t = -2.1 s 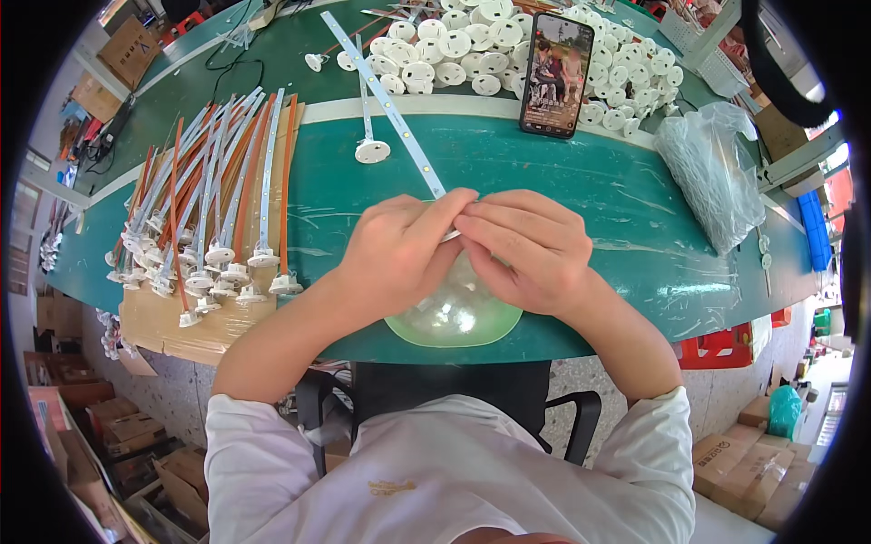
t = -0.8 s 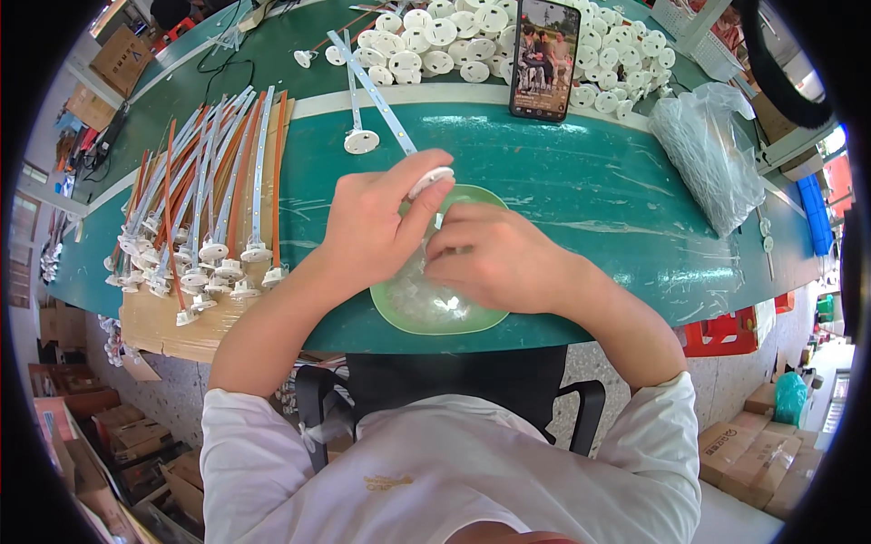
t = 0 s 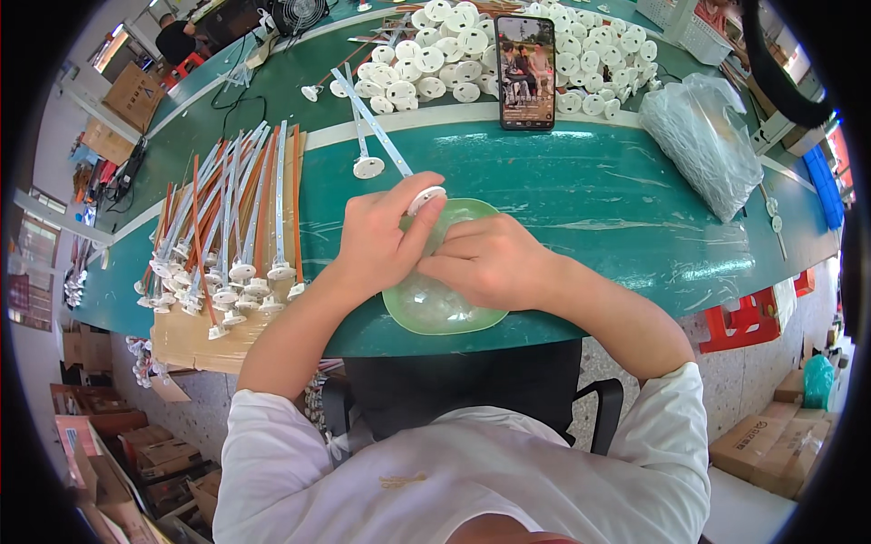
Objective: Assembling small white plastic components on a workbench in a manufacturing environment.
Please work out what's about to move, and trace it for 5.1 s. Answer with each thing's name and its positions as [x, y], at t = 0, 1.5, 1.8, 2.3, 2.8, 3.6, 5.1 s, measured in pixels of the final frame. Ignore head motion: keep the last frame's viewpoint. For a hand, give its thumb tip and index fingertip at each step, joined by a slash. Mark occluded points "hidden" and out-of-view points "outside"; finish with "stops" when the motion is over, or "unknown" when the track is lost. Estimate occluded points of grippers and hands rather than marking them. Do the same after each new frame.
LED strip with round white base: [385, 141] [384, 139] [386, 148] [383, 150] [382, 150] [351, 149] [358, 143]
left hand: [443, 201]/[443, 182] [440, 196]/[437, 174] [445, 210]/[438, 180] [442, 207]/[433, 180] [433, 202]/[426, 177] [435, 218]/[424, 149] [444, 202]/[447, 156]
right hand: [454, 275]/[437, 267] [452, 243]/[443, 236] [462, 214]/[466, 195] [460, 208]/[458, 197] [456, 217]/[454, 208] [473, 202]/[474, 202] [462, 214]/[449, 200]

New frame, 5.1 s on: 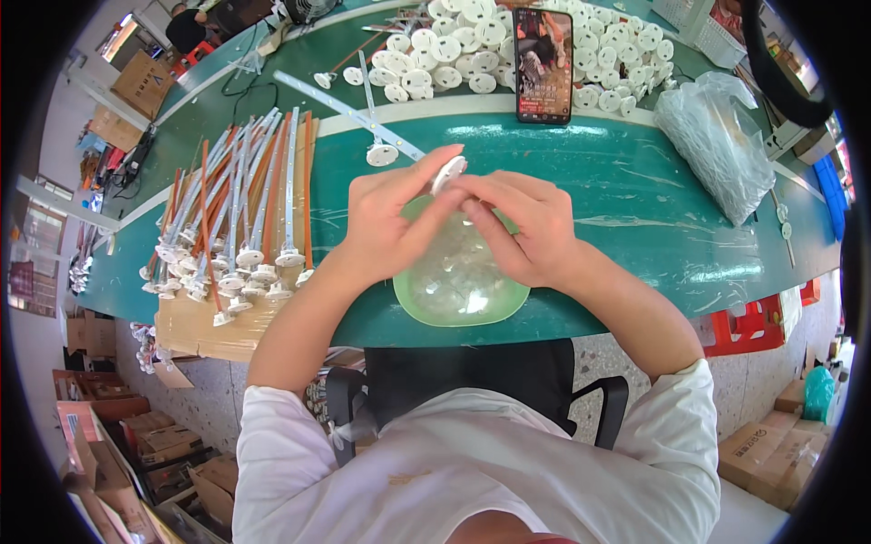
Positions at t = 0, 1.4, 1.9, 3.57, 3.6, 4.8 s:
LED strip with round white base: [373, 116] [369, 113] [444, 103] [387, 113] [389, 115] [397, 121]
left hand: [459, 191]/[463, 145] [379, 153]/[374, 142] [460, 161]/[460, 127] [454, 179]/[457, 146] [453, 178]/[457, 146] [458, 186]/[464, 154]
right hand: [477, 204]/[465, 189] [466, 206]/[466, 195] [472, 199]/[484, 180] [466, 247]/[463, 205] [461, 260]/[455, 214] [480, 198]/[471, 183]

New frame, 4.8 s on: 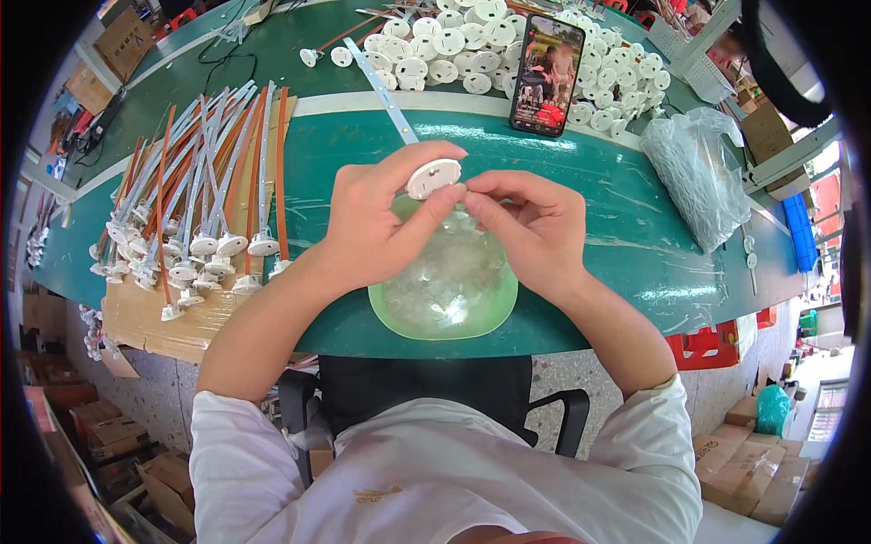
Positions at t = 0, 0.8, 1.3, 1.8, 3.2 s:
LED strip with round white base: [392, 109] [404, 105] [388, 115] [401, 122] [350, 150]
left hand: [452, 188]/[464, 155] [455, 194]/[460, 162] [457, 198]/[454, 162] [455, 204]/[462, 184] [459, 216]/[480, 147]
right hand: [471, 203]/[464, 187] [477, 199]/[469, 182] [487, 194]/[481, 172] [474, 218]/[472, 200] [493, 204]/[497, 198]

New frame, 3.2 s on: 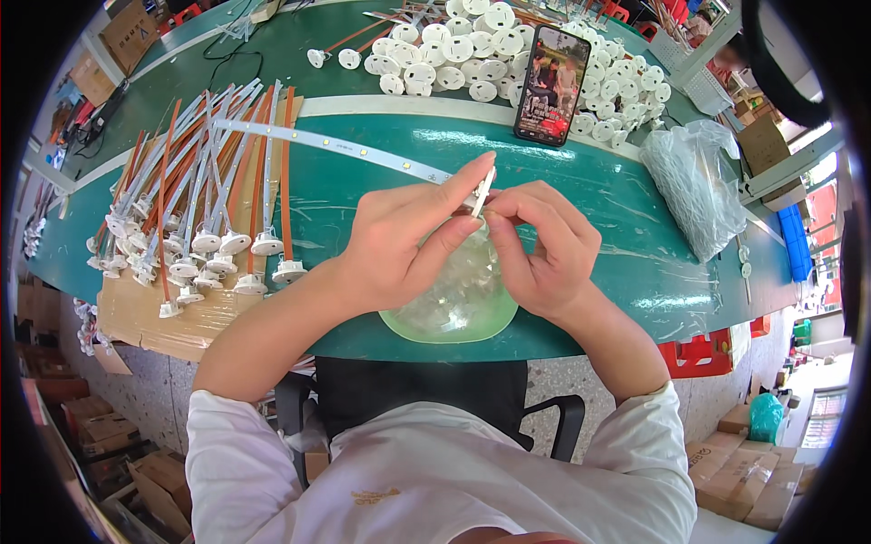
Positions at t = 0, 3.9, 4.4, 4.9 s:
LED strip with round white base: [339, 44] [339, 44] [339, 42] outside
left hand: [466, 222]/[489, 155] [178, 204]/[184, 175] [315, 72]/[324, 48] [231, 26]/[245, 11]

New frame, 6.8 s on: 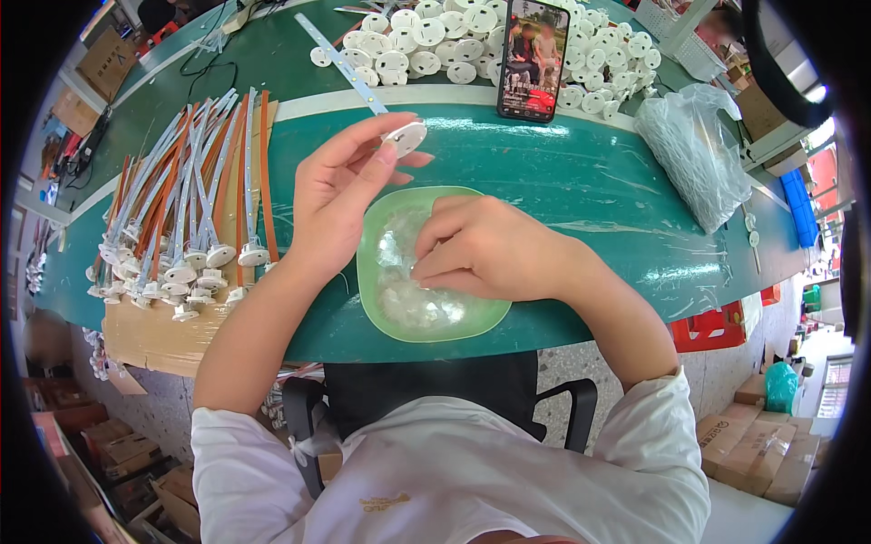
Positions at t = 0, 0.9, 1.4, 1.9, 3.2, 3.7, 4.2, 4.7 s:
LED strip with round white base: [354, 79] [367, 85] [374, 84] [389, 90] [355, 95] [341, 109] [377, 110] [385, 97]
left hand: [394, 148]/[413, 118] [423, 184]/[429, 133] [433, 196]/[437, 140] [429, 207]/[441, 159] [429, 191]/[428, 113] [433, 195]/[448, 138] [433, 196]/[444, 143] [414, 164]/[418, 123]
right hand: [439, 290]/[431, 279] [446, 234]/[429, 226] [440, 210]/[447, 197] [445, 207]/[468, 198] [466, 184]/[465, 174] [462, 181]/[461, 175] [451, 193]/[442, 176] [452, 185]/[442, 161]

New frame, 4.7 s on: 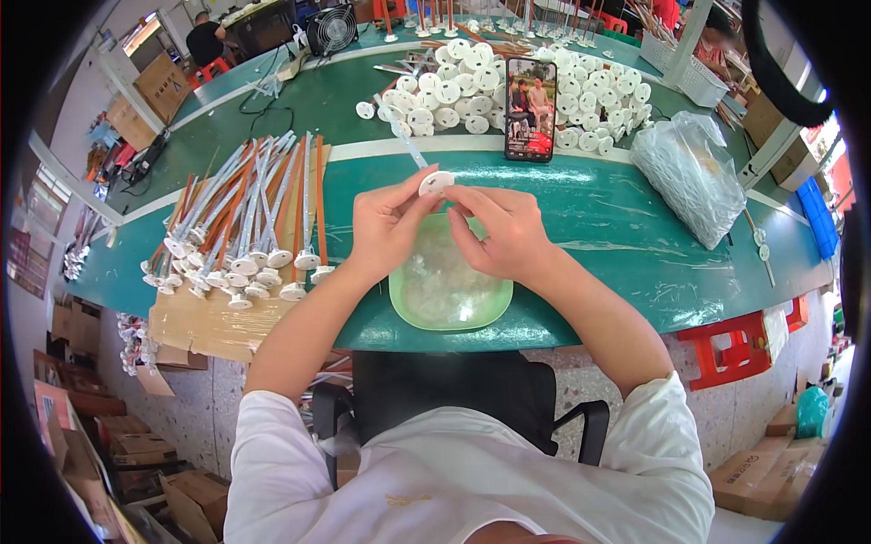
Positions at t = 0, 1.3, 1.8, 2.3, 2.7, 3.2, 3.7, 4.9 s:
LED strip with round white base: [365, 109] [365, 109] [371, 103] [290, 69] [454, 106] [421, 126] [436, 125] [419, 147]
left hand: [436, 198]/[439, 166] [320, 168]/[333, 144] [371, 119]/[371, 103] [269, 62]/[274, 56] [425, 146]/[455, 139] [436, 207]/[453, 171] [441, 201]/[469, 173] [435, 193]/[442, 192]
right hand: [462, 211]/[452, 191] [462, 209]/[457, 203] [455, 218]/[452, 209] [452, 216]/[456, 212] [445, 207]/[466, 184] [463, 205]/[463, 187] [474, 201]/[464, 191] [460, 241]/[440, 227]

